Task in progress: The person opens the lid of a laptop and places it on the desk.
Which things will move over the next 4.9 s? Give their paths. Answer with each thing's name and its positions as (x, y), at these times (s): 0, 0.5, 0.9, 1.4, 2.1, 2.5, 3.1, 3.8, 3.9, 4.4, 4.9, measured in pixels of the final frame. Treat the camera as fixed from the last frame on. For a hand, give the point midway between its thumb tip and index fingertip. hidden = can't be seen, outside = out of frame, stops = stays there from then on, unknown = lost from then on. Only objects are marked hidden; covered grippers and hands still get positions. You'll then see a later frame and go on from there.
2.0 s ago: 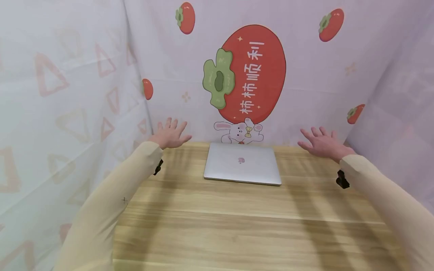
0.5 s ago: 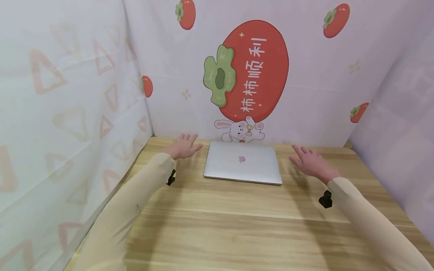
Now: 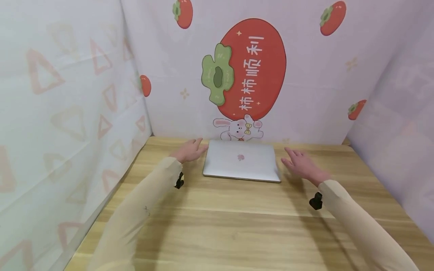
left hand: (204, 143) (209, 147) (209, 149) (210, 155) (205, 160) stops
right hand: (284, 153) (280, 158) (276, 161) (277, 161) (277, 168) stops

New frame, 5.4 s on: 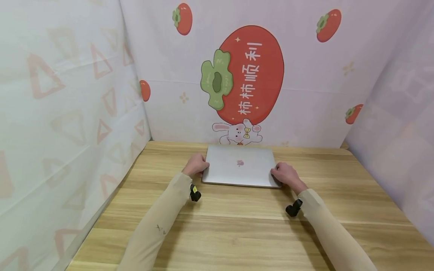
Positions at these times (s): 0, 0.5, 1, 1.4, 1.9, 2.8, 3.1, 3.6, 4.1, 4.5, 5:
silver laptop: (241, 166) (241, 167) (241, 168) (241, 170) (241, 174) (241, 179) (242, 181) (242, 183) stops
left hand: (205, 167) (204, 169) (204, 170) (204, 172) (205, 176) (204, 181) (204, 182) stops
right hand: (276, 174) (276, 174) (277, 175) (277, 176) (277, 179) (279, 185) (279, 187) (280, 189) stops

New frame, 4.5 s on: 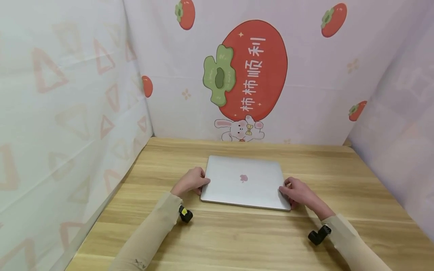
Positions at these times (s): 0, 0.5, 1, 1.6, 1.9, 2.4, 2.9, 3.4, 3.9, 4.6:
left hand: (207, 183) (207, 182) (206, 186) (205, 195) (206, 197) (208, 200) (207, 196) stops
right hand: (283, 189) (283, 189) (283, 192) (274, 188) (255, 200) (248, 206) (246, 206) (244, 206) stops

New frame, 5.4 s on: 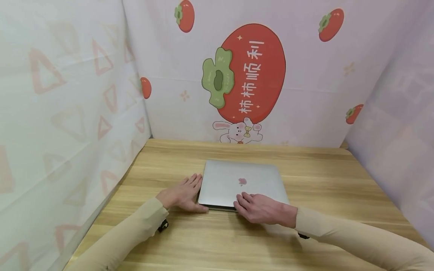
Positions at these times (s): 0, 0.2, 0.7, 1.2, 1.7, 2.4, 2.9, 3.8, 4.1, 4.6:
right hand: (239, 206) (239, 206) (241, 201) (243, 191) (245, 185) (247, 178) (248, 173) (248, 167) (249, 161) (251, 152)

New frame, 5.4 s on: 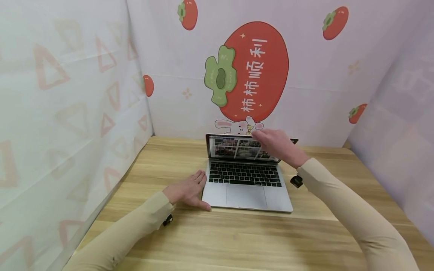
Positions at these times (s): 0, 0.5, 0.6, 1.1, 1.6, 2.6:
right hand: (258, 140) (262, 129) (266, 128) (271, 123) (275, 118) (275, 117)

